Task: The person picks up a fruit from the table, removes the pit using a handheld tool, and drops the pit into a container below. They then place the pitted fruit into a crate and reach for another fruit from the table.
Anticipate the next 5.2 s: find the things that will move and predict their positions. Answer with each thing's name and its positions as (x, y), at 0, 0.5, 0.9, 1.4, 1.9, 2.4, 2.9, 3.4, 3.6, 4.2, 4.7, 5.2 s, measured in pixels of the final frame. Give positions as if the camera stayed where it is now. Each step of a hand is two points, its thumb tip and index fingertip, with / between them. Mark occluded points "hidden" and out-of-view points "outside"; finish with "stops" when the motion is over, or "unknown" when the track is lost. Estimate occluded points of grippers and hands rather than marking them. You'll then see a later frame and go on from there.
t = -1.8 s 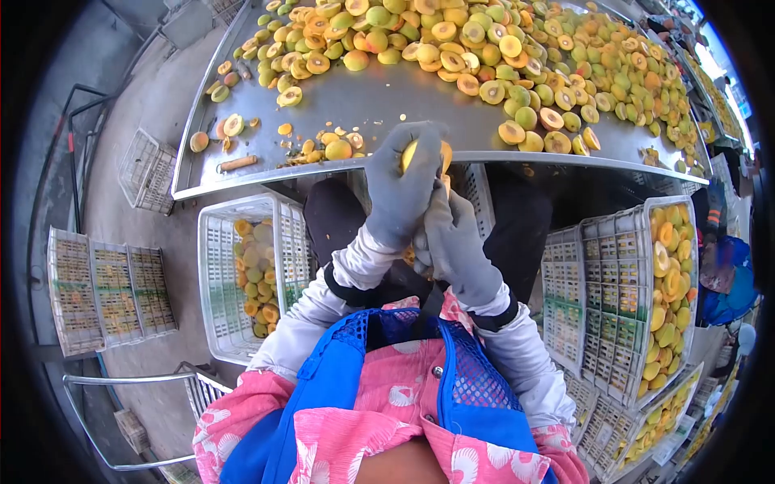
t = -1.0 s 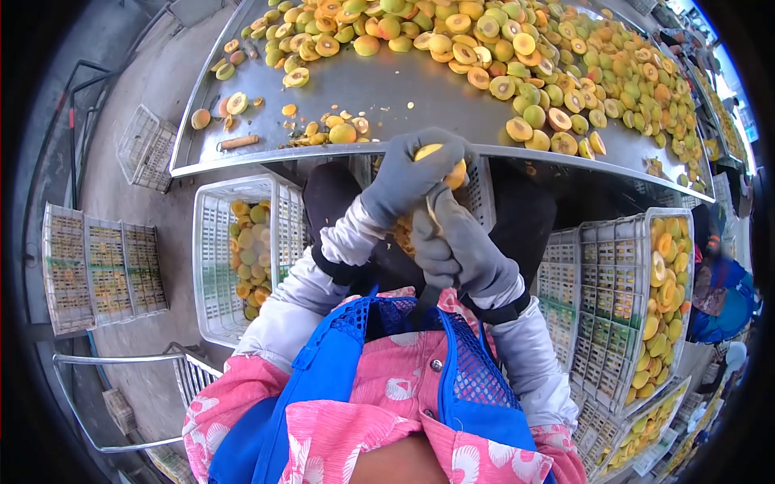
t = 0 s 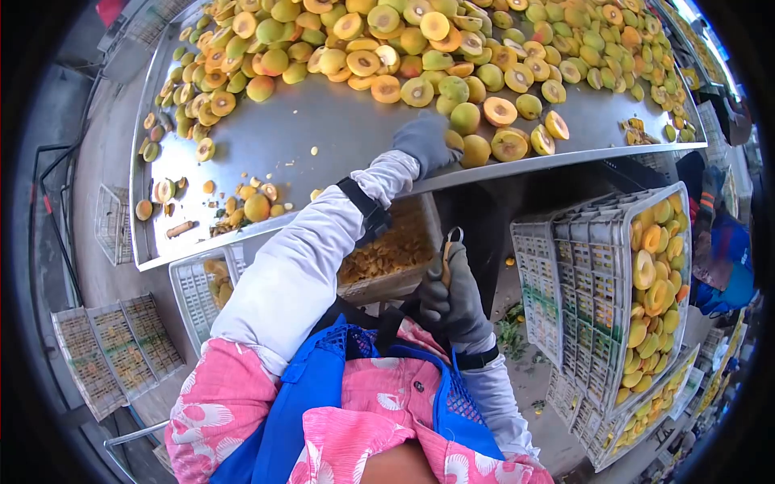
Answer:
wooden-handled pitting tool: (449, 252) (396, 196) (318, 269) (299, 307) (291, 305) (306, 331) (307, 313) (336, 250) (335, 239) (313, 250) (303, 319) (303, 317)
yellow peach half: (452, 142) (346, 204) (259, 303) (238, 370) (248, 349) (298, 307) (242, 313) hidden hidden hidden hidden hidden
yellow peach half: (257, 207) (257, 207) (257, 207) (257, 207) (257, 207) (257, 207) (257, 207) (265, 201) (268, 207) (290, 242) (298, 275) (309, 260)
left hand: (455, 147)/(440, 128) (365, 174)/(366, 139) (306, 270)/(275, 238) (223, 298)/(270, 277) (236, 284)/(291, 261) (306, 249)/(335, 264) (236, 256)/(265, 250) (281, 199)/(263, 195) (295, 185)/(273, 172) (280, 236)/(296, 215) (270, 257)/(299, 256) (269, 245)/(311, 249)
right hand: (460, 244)/(434, 272) (381, 209)/(371, 211) (306, 286)/(317, 286) (282, 318)/(292, 299) (295, 307)/(299, 338) (304, 307)/(307, 347) (308, 303)/(317, 336) (340, 238)/(334, 272) (339, 229)/(334, 261) (303, 265)/(307, 272) (296, 299)/(305, 334) (309, 299)/(315, 345)

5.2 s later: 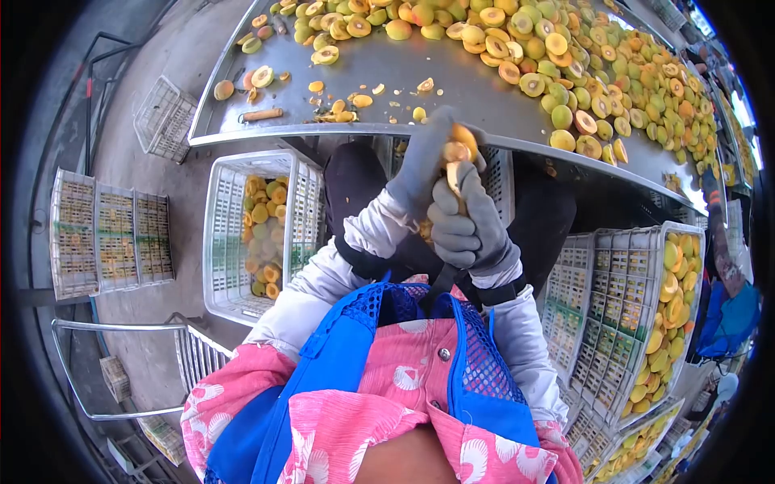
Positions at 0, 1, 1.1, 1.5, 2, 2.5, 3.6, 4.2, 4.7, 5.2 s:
wooden-handled pitting tool: (454, 177) (480, 132) (475, 130) (470, 136) (467, 153) (466, 170) (446, 195) (435, 179) (470, 114) (496, 150)
yellow peach half: (398, 29) (427, 64) (437, 74) (463, 115) (455, 124) (474, 139) (362, 153) hidden hidden hidden
yellow-green peach half: (325, 56) (325, 56) (325, 56) (325, 56) (325, 56) (325, 56) (325, 56) (327, 53) (445, 135) (438, 144)
left hand: (437, 112)/(467, 133) (429, 50)/(427, 43) (431, 69)/(433, 64) (459, 99)/(469, 96) (454, 105)/(462, 103) (470, 116)/(472, 127) (345, 137)/(353, 134) (351, 54)/(333, 41) (460, 132)/(460, 88) (444, 130)/(456, 121)
right hand: (466, 162)/(453, 210) (476, 138)/(468, 152) (469, 132)/(458, 147) (459, 142)/(452, 155) (454, 154)/(443, 170) (470, 154)/(456, 199) (457, 185)/(441, 224) (439, 172)/(431, 194) (463, 118)/(446, 140) (458, 146)/(462, 145)

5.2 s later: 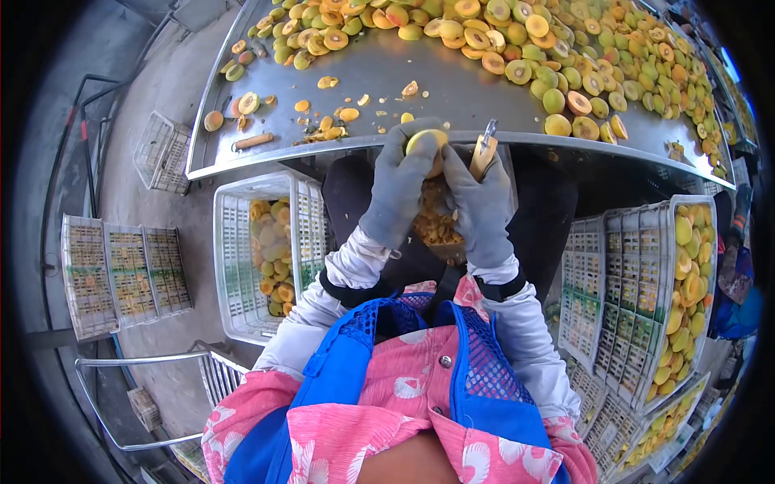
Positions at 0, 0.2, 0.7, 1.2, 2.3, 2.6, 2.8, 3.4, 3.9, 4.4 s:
wooden-handled pitting tool: (484, 150) (467, 163) (460, 187) (449, 186) (445, 216) (422, 237) (449, 204) (496, 125) (475, 151) (472, 176)
yellow-green peach half: (426, 150) (439, 159) (449, 164) (444, 160) (351, 194) hidden hidden hidden hidden hidden
orange peach half: hidden hidden hidden hidden hidden hidden hidden (465, 59) (472, 119) (465, 151)
left hand: (426, 138)/(438, 126) (430, 154)/(439, 135) (426, 140)/(459, 134) (414, 130)/(449, 131) (340, 173)/(351, 172) (411, 171)/(398, 141) (444, 99)/(433, 71) (459, 77)/(464, 64) (467, 102)/(486, 107) (468, 117)/(487, 131)
right hand: (443, 152)/(448, 150) (439, 173)/(459, 157) (453, 198)/(457, 188) (436, 193)/(439, 187) (457, 203)/(445, 245) (425, 206)/(423, 246) (455, 195)/(447, 222) (489, 127)/(480, 148) (463, 158)/(453, 162) (461, 176)/(447, 204)

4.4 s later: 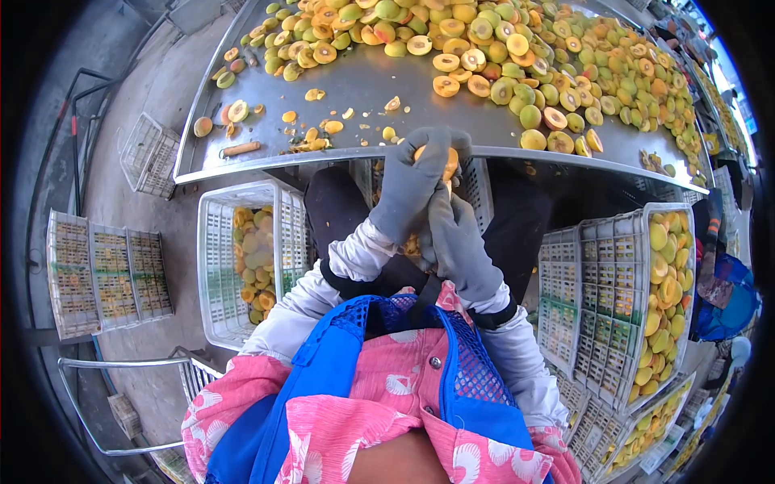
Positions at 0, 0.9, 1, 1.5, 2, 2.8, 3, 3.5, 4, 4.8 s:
wooden-handled pitting tool: (447, 185) (429, 204) (435, 197) (483, 142) (445, 162) (441, 185) (436, 192) (438, 182) (445, 188) (448, 182)
orange peach half: (438, 161) (264, 192) (262, 218) hidden hidden hidden hidden hidden hidden hidden
orange peach half: (446, 86) (446, 86) (446, 86) (457, 95) (436, 139) (434, 160) (428, 160) (436, 157) (448, 165) (456, 159)
left hand: (444, 131)/(461, 144) (283, 176)/(272, 170) (332, 140)/(327, 130) (460, 88)/(453, 89) (422, 103)/(451, 121) (411, 125)/(441, 121) (419, 137)/(442, 128) (439, 122)/(455, 124) (459, 127)/(462, 153) (464, 122)/(465, 146)
right hand: (437, 186)/(424, 211) (442, 196)/(428, 229) (446, 188)/(431, 221) (477, 145)/(467, 163) (434, 166)/(427, 181) (426, 194)/(420, 198) (423, 195)/(416, 196) (423, 192)/(409, 209) (435, 183)/(426, 217) (441, 178)/(432, 209)

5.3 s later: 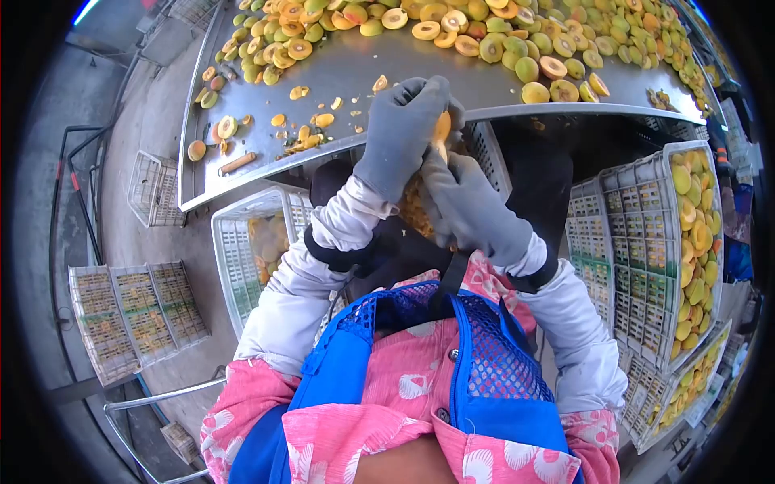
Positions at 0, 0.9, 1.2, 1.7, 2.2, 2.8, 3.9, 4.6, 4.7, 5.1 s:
wooden-handled pitting tool: (440, 151) (413, 171) (427, 197) (429, 193) (475, 152) (476, 160) (439, 154) (442, 174) (443, 175) (434, 188)
orange peach half: (441, 127) (417, 146) (284, 206) hidden hidden hidden hidden hidden hidden hidden
yellow peach half: (395, 18) (395, 18) (395, 18) (395, 18) (395, 18) (403, 18) (426, 125) (440, 146) (443, 146) (450, 155)
left hand: (442, 84)/(458, 111) (413, 122)/(442, 135) (296, 184)/(289, 190) (420, 152)/(442, 156) (386, 37)/(379, 28) (413, 25)/(406, 7) (402, 102)/(429, 96) (431, 110)/(451, 117) (433, 111)/(453, 122) (445, 121)/(465, 137)
right hand: (423, 155)/(425, 187) (414, 166)/(417, 211) (419, 207)/(424, 233) (429, 184)/(422, 217) (467, 155)/(461, 176) (468, 163)/(466, 175) (418, 159)/(415, 161) (426, 178)/(420, 203) (430, 174)/(427, 207) (436, 171)/(438, 219)

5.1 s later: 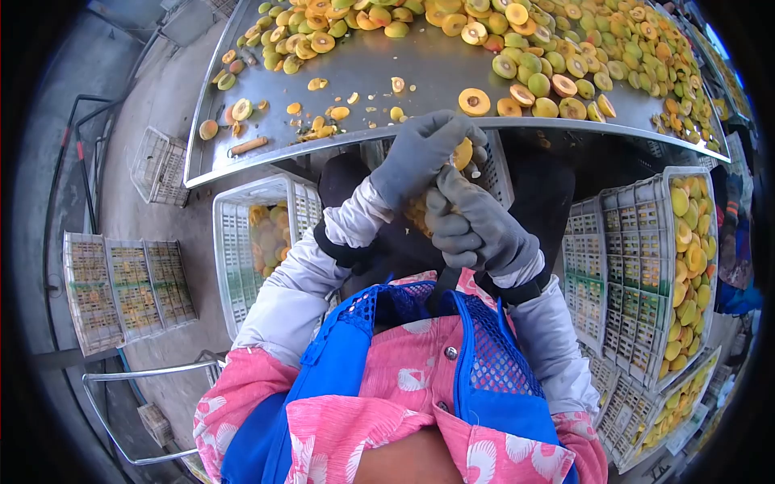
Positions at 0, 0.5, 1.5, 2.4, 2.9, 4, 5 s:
wooden-handled pitting tool: (446, 179) (432, 181) (490, 131) (438, 173) (429, 186) (485, 148) (471, 131)
yellow peach half: (461, 152) (407, 158) hidden hidden hidden hidden hidden
orange peach half: (473, 102) (473, 102) (473, 96) (424, 147) (440, 152) hidden hidden
yellow-green peach half: (504, 67) (504, 67) (504, 67) (504, 67) (504, 67) (504, 67) (459, 101)
left hand: (461, 120)/(477, 137) (403, 136)/(412, 133) (473, 95)/(469, 94) (413, 118)/(438, 119) (434, 114)/(459, 135) (499, 69)/(491, 62) (458, 92)/(463, 82)
right hand: (449, 163)/(446, 209) (439, 176)/(430, 214) (482, 133)/(472, 150) (428, 173)/(421, 182) (438, 160)/(430, 209) (492, 139)/(477, 164) (465, 136)/(455, 151)

